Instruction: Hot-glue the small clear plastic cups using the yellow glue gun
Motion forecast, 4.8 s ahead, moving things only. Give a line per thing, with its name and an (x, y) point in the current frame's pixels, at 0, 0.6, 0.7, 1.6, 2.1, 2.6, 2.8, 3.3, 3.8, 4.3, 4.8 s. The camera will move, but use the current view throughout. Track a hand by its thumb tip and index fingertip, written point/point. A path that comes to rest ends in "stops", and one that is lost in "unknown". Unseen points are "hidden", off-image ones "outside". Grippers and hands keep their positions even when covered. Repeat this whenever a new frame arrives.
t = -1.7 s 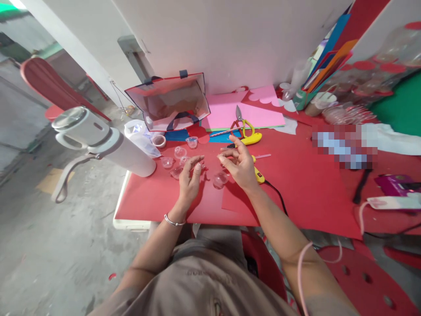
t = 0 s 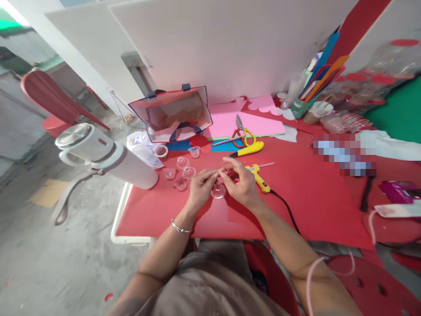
left hand: (220, 173)/(222, 174) (215, 171)/(220, 174) (213, 170)/(222, 176) (206, 167)/(205, 167) (211, 169)/(210, 167) (214, 172)/(216, 175) (214, 172)/(216, 177) (214, 173)/(213, 171) (216, 179)/(220, 178) (206, 191)/(206, 183) (135, 283)/(126, 288)
right hand: (221, 173)/(222, 160) (215, 179)/(222, 153) (214, 181)/(220, 154) (220, 181)/(222, 153) (221, 182)/(220, 154) (215, 181)/(219, 157) (219, 177)/(222, 156) (217, 178)/(219, 157) (217, 178)/(220, 159) (202, 197)/(201, 173) (204, 199)/(198, 179)

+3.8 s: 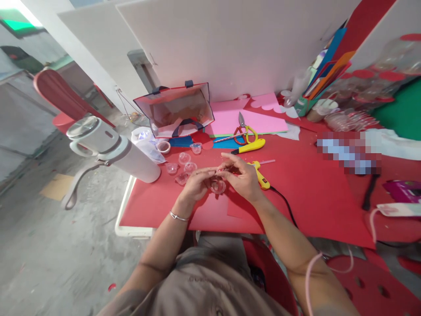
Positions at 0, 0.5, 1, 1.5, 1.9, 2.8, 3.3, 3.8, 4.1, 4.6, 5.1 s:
left hand: (216, 172)/(220, 172) (206, 184)/(207, 177) (137, 270)/(129, 274) (187, 159)/(207, 156) (185, 142)/(203, 131) (201, 147)/(213, 150) (201, 156)/(206, 153) (202, 159)/(201, 161) (199, 156)/(201, 154) (201, 158)/(201, 157) (208, 161)/(204, 164)
right hand: (217, 172)/(220, 153) (202, 190)/(201, 166) (204, 191)/(199, 172) (198, 187)/(188, 179) (197, 179)/(194, 158) (203, 162)/(201, 164) (207, 166)/(209, 142) (209, 172)/(201, 145) (213, 169)/(211, 139) (208, 164)/(209, 143) (209, 158)/(208, 163)

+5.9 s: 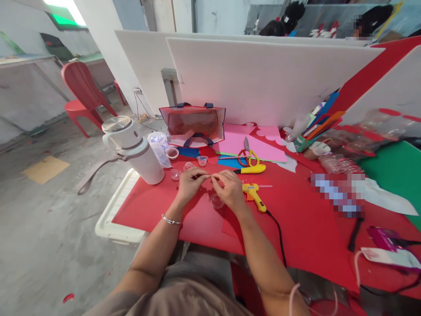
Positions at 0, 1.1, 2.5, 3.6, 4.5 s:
right hand: (213, 177)/(210, 178) (210, 189)/(208, 162) (212, 181)/(212, 164) (216, 176)/(219, 166) (215, 177)/(218, 160)

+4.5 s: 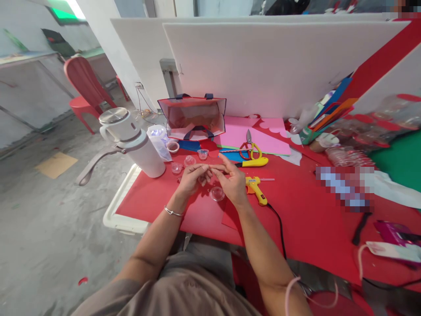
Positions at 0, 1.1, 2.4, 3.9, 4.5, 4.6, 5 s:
left hand: (208, 166)/(210, 173) (211, 177)/(206, 178) (212, 168)/(210, 174) stops
right hand: (214, 169)/(218, 152) (209, 177)/(212, 162) (215, 173)/(213, 158) (215, 168)/(217, 158) stops

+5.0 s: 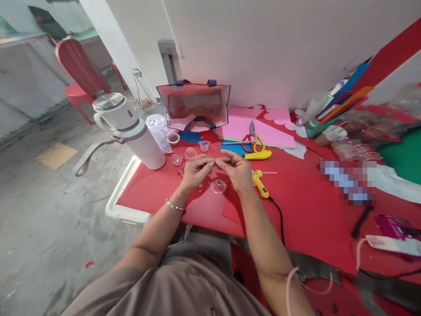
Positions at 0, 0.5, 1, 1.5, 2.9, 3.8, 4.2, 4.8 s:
left hand: (215, 163)/(217, 165) (215, 162)/(217, 165) (215, 163)/(218, 165) (215, 163)/(218, 165) (208, 156)/(204, 171) (214, 165)/(210, 166) (216, 163)/(213, 168) (215, 161)/(214, 167)

